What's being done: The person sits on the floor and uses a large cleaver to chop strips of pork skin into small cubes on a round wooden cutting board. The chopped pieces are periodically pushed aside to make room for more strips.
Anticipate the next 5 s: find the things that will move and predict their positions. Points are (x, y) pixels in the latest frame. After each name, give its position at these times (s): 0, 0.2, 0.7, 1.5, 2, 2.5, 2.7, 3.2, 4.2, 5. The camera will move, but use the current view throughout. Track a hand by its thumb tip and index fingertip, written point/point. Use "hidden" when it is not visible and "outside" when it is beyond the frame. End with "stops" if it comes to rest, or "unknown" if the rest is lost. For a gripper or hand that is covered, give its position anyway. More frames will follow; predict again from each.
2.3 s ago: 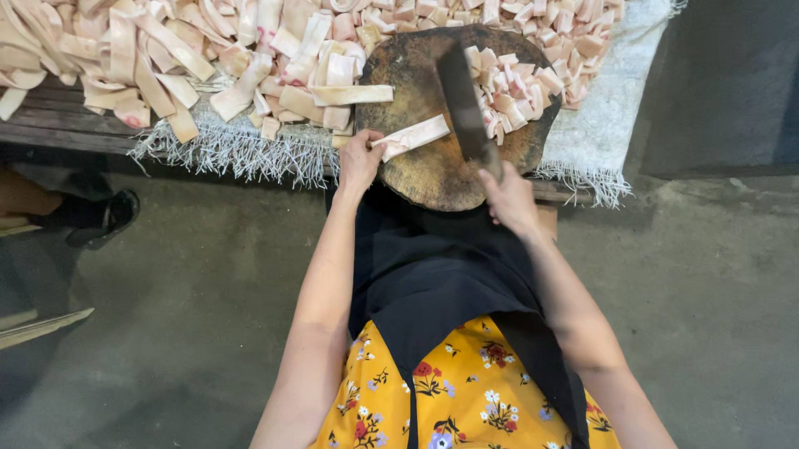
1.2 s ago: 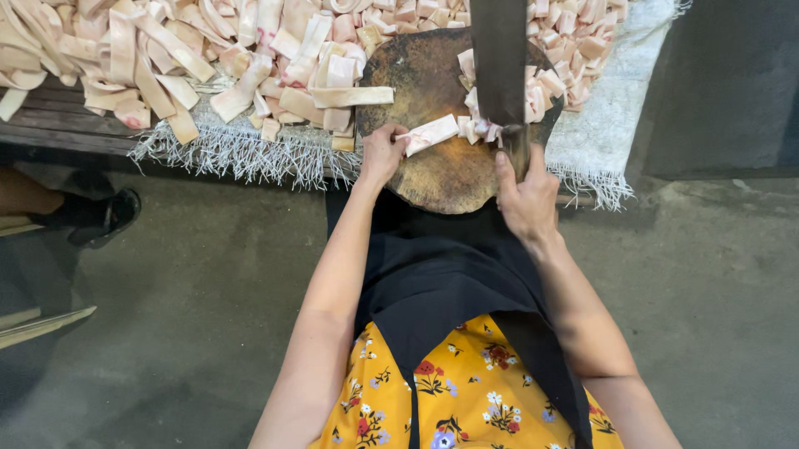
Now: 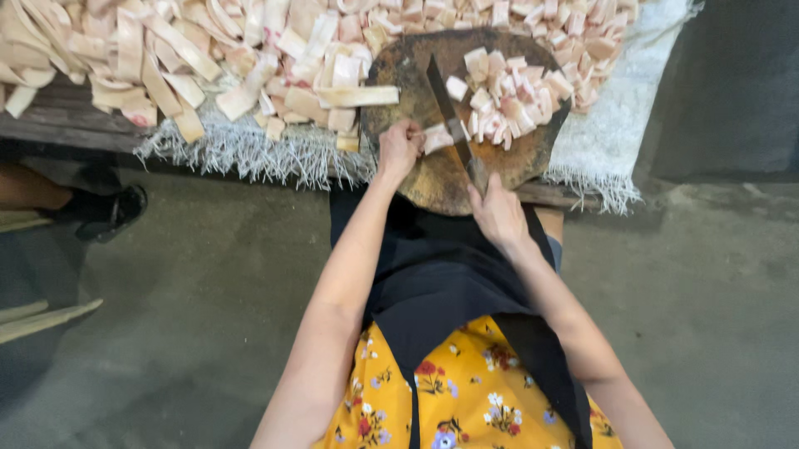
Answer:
large cleaver: (449, 115) (465, 110) (438, 111) (441, 151) (481, 115) (480, 113) (493, 74) (457, 102) (470, 103) (457, 93)
long cream pork skin strip: (360, 96) (360, 96) (360, 96) (357, 94) (366, 95) (431, 134) (429, 132) (418, 135) (426, 133) (431, 134)
left hand: (420, 133)/(418, 130) (421, 132)/(421, 127) (427, 130)/(424, 126) (334, 105)/(317, 82) (366, 101)/(366, 94) (401, 135)/(396, 128) (395, 141)/(391, 136) (392, 141)/(388, 137) (408, 136)/(405, 131) (416, 134)/(414, 130)
right hand: (470, 183)/(489, 182) (481, 181)/(491, 181) (463, 179)/(483, 171) (483, 217)/(496, 212) (498, 190)/(510, 195) (498, 183)/(509, 185) (501, 169)/(516, 161) (480, 176)/(493, 178) (489, 174)/(500, 174) (479, 171)/(492, 171)

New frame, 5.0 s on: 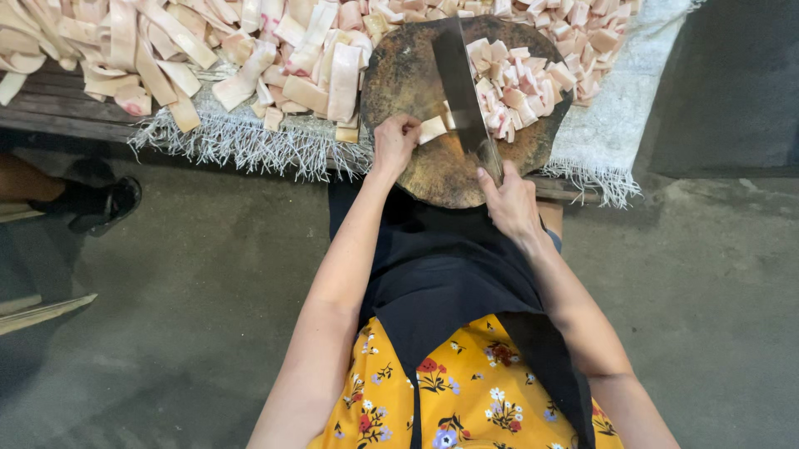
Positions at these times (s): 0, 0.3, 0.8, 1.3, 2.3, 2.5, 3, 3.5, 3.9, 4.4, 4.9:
large cleaver: (459, 87) (446, 72) (462, 79) (438, 137) (490, 68) (473, 72) (476, 75) (437, 99) (493, 69) (441, 100) (477, 62)
long cream pork skin strip: (431, 128) (430, 130) (420, 115) hidden hidden hidden hidden hidden hidden hidden hidden
wide pale pork skin strip: (343, 82) (343, 82) (343, 82) (336, 83) (427, 138) (429, 140) (424, 139) (426, 133) (426, 126) (425, 130) (436, 131)
left hand: (416, 128)/(414, 124) (416, 130)/(415, 128) (404, 120)/(397, 103) (351, 108)/(333, 94) (399, 143)/(391, 135) (400, 143)/(392, 137) (402, 140)/(395, 135) (404, 135)/(397, 130) (410, 127)/(404, 121) (413, 126)/(407, 119) (420, 131)/(415, 125)
right hand: (480, 167)/(492, 167) (460, 171)/(477, 161) (479, 178)/(490, 179) (478, 205)/(494, 202) (499, 171)/(514, 167) (483, 174)/(501, 163) (494, 168)/(503, 167) (463, 180)/(484, 177) (502, 156)/(512, 159) (469, 179)/(487, 180) (487, 165)/(502, 153)

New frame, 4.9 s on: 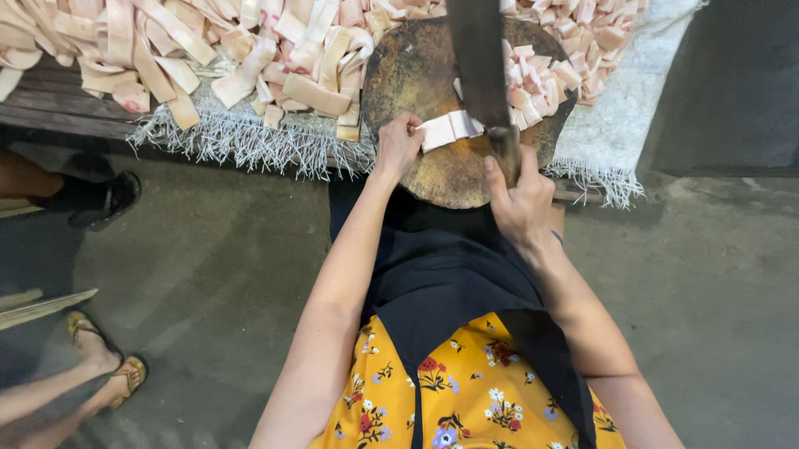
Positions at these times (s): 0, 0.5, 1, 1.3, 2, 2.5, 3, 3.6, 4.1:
large cleaver: (478, 62) (440, 107) (451, 79) (436, 88) (495, 63) (585, 32) outside (572, 73) (537, 120)
heap of chopped pork skin cubes: (527, 86) (527, 86) (527, 86) (527, 86) (527, 86) outside outside hidden hidden
small white pork skin cube: hidden hidden hidden hidden (431, 139) (539, 54) (539, 54) (523, 100) hidden
left hand: (421, 131)/(417, 125) (416, 128)/(408, 124) (427, 147)/(417, 116) (424, 152)/(413, 125) (443, 146)/(423, 112) (523, 91)/(518, 32) outside (473, 125)/(467, 102) (448, 82)/(445, 26)
right hand: (488, 165)/(503, 153) (469, 183)/(485, 184) (474, 172)/(486, 170) (456, 179)/(476, 174) (502, 158)/(518, 153) (553, 120)/(564, 125) (568, 58)/(570, 69) (566, 171)/(572, 178) (529, 208)/(548, 206)

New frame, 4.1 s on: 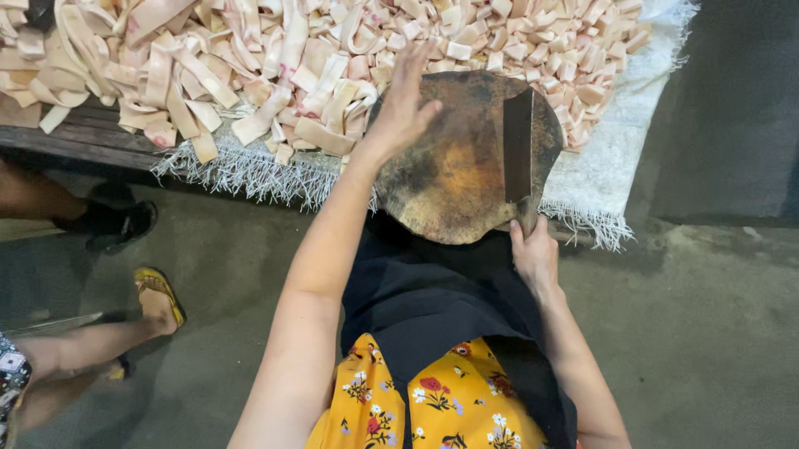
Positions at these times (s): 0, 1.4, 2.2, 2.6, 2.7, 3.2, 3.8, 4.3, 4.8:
large cleaver: (517, 145) (515, 162) (501, 153) (502, 124) (506, 122) (475, 134) (450, 145) (448, 123) (476, 120)
pale pork skin strip: hidden (349, 48) (444, 177) (442, 177) (441, 176) (431, 178) (430, 177) (439, 173) (437, 175)
left hand: (436, 109)/(433, 65) (369, 63)/(359, 63) (426, 182)/(419, 165) (414, 182)/(406, 174) (413, 181)/(404, 175) (410, 182)/(403, 175) (412, 180)/(407, 172) (421, 178)/(415, 170) (426, 177)/(421, 168)
right hand: (514, 222)/(532, 221) (514, 236)/(528, 238) (507, 224)/(524, 221) (504, 209)/(519, 202) (496, 209)/(512, 202) (491, 207)/(502, 203) (472, 211)/(487, 211) (468, 207)/(486, 204) (487, 202)/(498, 205)

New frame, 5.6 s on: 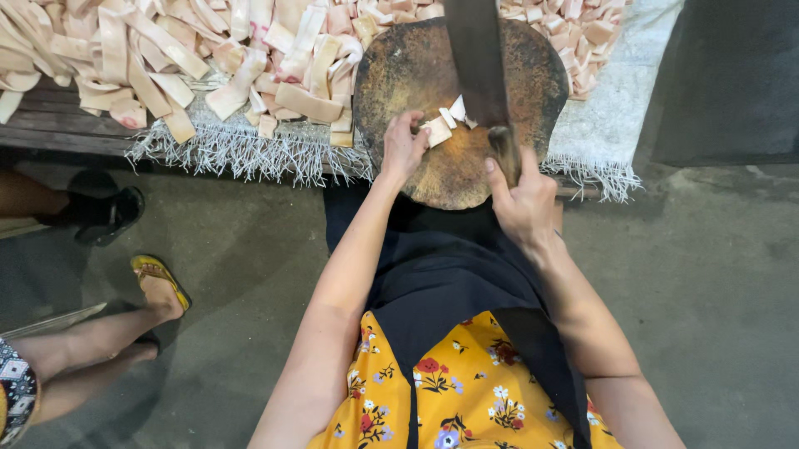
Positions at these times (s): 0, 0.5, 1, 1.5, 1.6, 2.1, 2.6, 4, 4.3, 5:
large cleaver: (477, 62) (430, 100) (414, 128) (481, 110) (480, 104) (479, 105) (481, 103) (475, 101) stops
pinkish pork skin strip: (308, 102) (308, 102) (308, 102) (304, 133) (307, 145) (424, 125) (424, 125) (439, 126) stops
left hand: (426, 130)/(420, 116) (431, 133)/(424, 123) (321, 120)/(311, 117) (311, 119)/(301, 115) (313, 135)/(308, 124) (355, 110)/(348, 95) (279, 133)/(269, 131) (420, 142)/(417, 132) stops
right hand: (490, 165)/(504, 158) (461, 177)/(478, 177) (460, 205)/(476, 201) (497, 189)/(518, 189) (496, 186)/(516, 186) (495, 182)/(514, 183) (495, 185)/(515, 181) (495, 181)/(514, 178) stops

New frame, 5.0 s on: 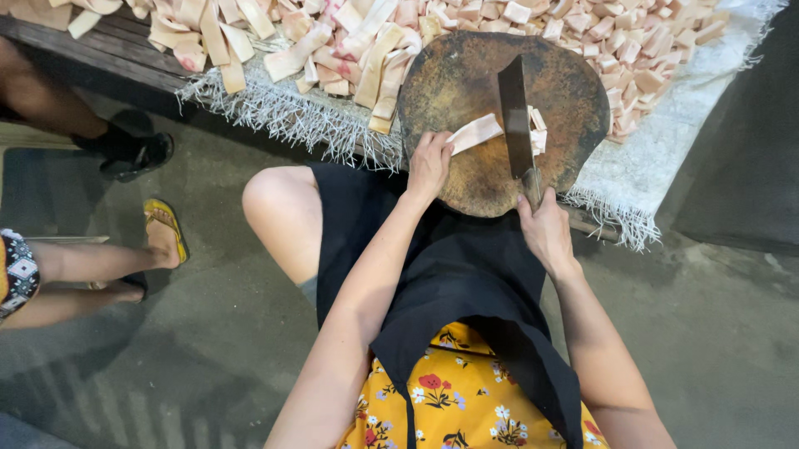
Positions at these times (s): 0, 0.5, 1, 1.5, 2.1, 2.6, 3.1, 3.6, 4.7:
large cleaver: (514, 116) (510, 116) (514, 121) (506, 121) (483, 111) (527, 79) (495, 110) (492, 92) (484, 103)
pinkish pork skin strip: (473, 133) (462, 133) (459, 143) (469, 141) (466, 141) (468, 137) (465, 140) (476, 139) (467, 137)
left hand: (449, 146)/(450, 135) (438, 139)/(434, 129) (434, 147)/(431, 136) (443, 144)/(440, 134) (440, 143)/(436, 135) (449, 140)/(445, 133) (449, 141)/(446, 132) (456, 138)/(453, 132) (460, 136)/(457, 126)
right hand: (521, 197)/(539, 198) (517, 199)/(535, 199) (520, 203)/(540, 204) (511, 201)/(531, 204) (495, 184)/(518, 180) (522, 172)/(539, 165) (509, 186)/(521, 187) (501, 182)/(520, 178) (501, 179)/(509, 184)

